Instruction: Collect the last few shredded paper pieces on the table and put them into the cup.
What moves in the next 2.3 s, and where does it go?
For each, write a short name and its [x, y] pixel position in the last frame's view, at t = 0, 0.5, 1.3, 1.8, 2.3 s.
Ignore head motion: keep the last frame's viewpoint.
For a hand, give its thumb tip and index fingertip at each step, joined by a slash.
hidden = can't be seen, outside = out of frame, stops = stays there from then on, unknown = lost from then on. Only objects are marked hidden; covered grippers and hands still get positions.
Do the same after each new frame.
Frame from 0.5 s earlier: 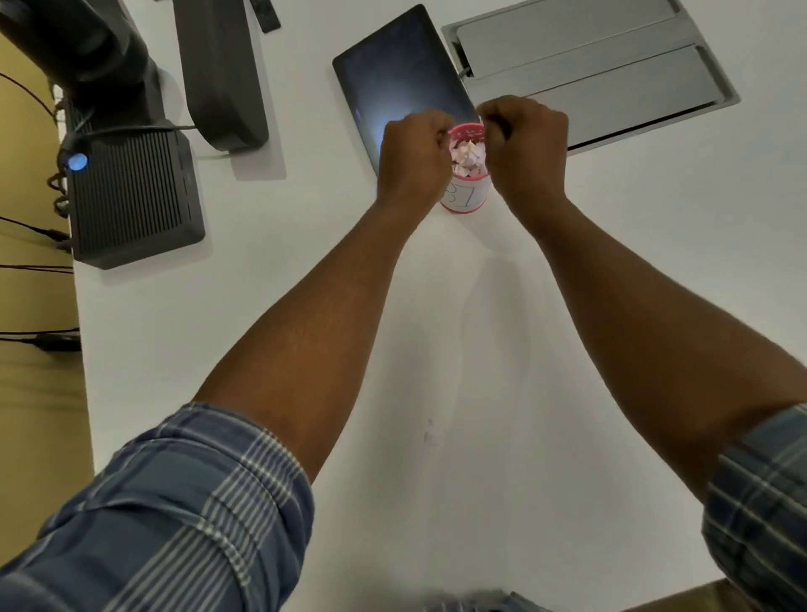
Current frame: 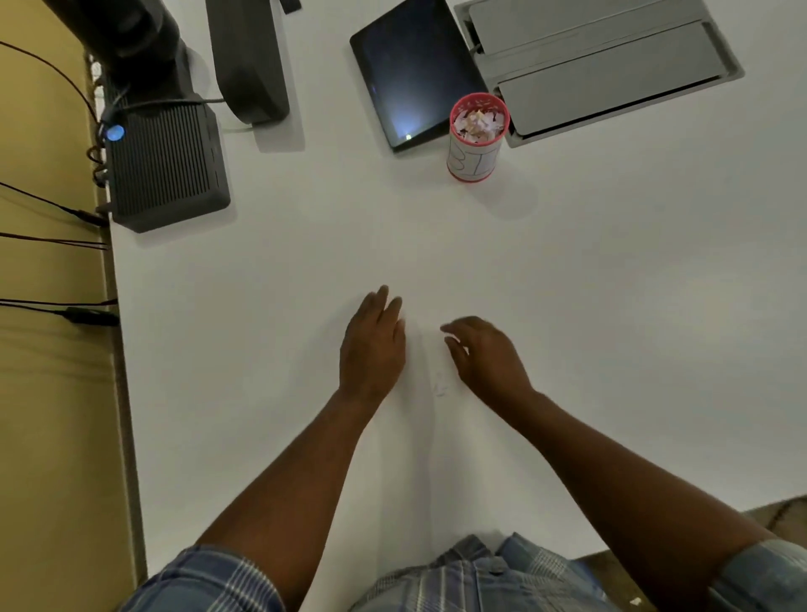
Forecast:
small white paper shreds: [440, 385] [435, 386] [489, 334] [504, 183] hidden
left hand: [399, 322]/[395, 300] [417, 394]/[416, 373] [430, 374]/[436, 378] [434, 198]/[438, 203] [473, 108]/[470, 109]
right hand: [451, 339]/[445, 328] [450, 402]/[441, 395] [491, 333]/[487, 338] [507, 182]/[502, 188] [485, 106]/[482, 108]

